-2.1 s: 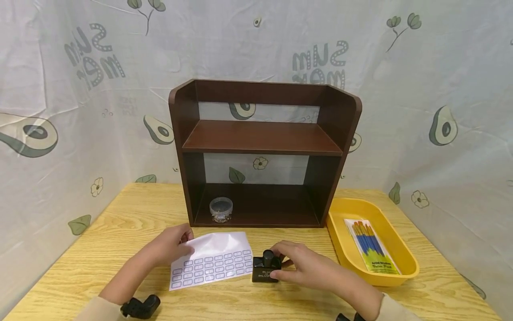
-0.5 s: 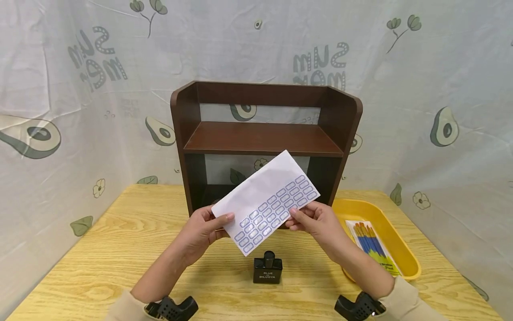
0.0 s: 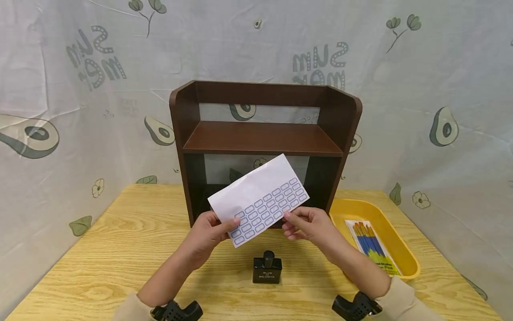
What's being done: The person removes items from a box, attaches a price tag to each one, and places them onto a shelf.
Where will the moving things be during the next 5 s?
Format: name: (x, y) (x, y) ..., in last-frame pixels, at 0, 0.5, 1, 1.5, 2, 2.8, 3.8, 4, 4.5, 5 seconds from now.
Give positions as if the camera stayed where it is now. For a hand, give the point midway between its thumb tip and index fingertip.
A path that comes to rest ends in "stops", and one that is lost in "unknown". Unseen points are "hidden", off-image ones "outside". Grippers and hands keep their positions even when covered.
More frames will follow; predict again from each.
white sheet of blue-bordered labels: (258, 200) (244, 213) (243, 221) (247, 222) (247, 218) (219, 231) (208, 263) stops
small price sticker: hidden hidden hidden hidden (259, 222) (273, 229) (274, 261) (273, 268) (270, 278) (269, 279)
left hand: (245, 217) (251, 222) (259, 227) (263, 227) (258, 218) (219, 220) (183, 264) (181, 265) (202, 252) (255, 260)
right hand: (288, 219) (269, 225) (263, 228) (266, 228) (269, 226) (283, 232) (284, 262) (283, 268) (280, 278) (277, 281)

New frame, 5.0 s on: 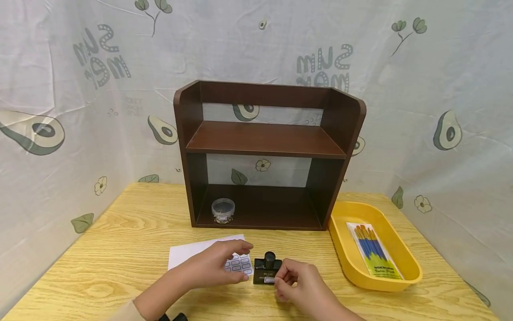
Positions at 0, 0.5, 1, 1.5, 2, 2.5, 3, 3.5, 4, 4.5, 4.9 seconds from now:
left hand: (256, 261) (274, 273) (273, 275) (272, 275) (272, 275) (272, 274) (271, 274) (271, 261) (210, 194) (195, 178) (198, 180)
right hand: (278, 282) (280, 284) (280, 283) (279, 282) (280, 271) stops

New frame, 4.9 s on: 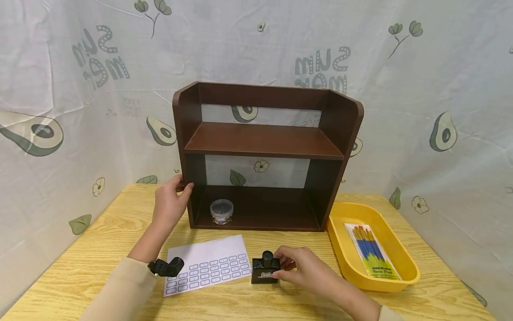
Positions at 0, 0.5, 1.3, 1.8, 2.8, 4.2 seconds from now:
black perfume bottle: (265, 269) (276, 245) (296, 212) stops
small price sticker: (266, 275) (277, 249) (295, 216) stops
right hand: (276, 269) (287, 244) (305, 212) (306, 212) (305, 215) (310, 213)

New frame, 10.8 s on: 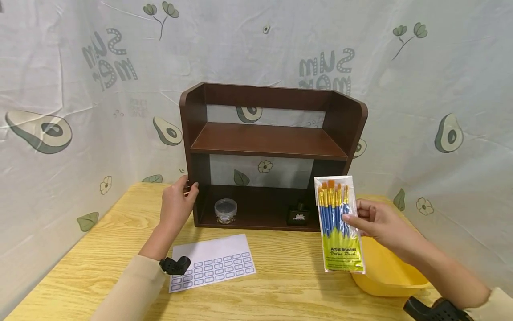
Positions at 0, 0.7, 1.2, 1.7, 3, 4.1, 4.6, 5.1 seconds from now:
white sheet of blue-bordered labels: (212, 262) (212, 262) (212, 262) (212, 262) (212, 262) (214, 262) (219, 252) (227, 241)
pack of paintbrushes: (339, 224) (288, 268) (282, 277) (278, 280) stops
left hand: (200, 181) (199, 181) (200, 181) (200, 181) (199, 203) (202, 248) (209, 235) (220, 224)
right hand: (345, 214) (294, 255) (290, 268) (288, 270) (298, 271) (300, 262) (296, 251) (286, 238)

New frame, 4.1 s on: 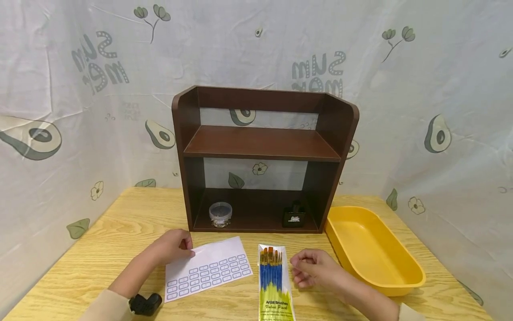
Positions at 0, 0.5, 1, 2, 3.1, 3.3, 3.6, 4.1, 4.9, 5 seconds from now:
white sheet of blue-bordered labels: (208, 267) (214, 257) (222, 246) (253, 238) (263, 220) (259, 219) (264, 221) (254, 229) stops
left hand: (197, 253) (204, 240) (215, 228) (235, 219) (255, 222) (257, 221) (264, 224) (269, 230) stops
right hand: (296, 264) (291, 254) (281, 240) (288, 224) (307, 210) (300, 214) (278, 229) (274, 236) stops

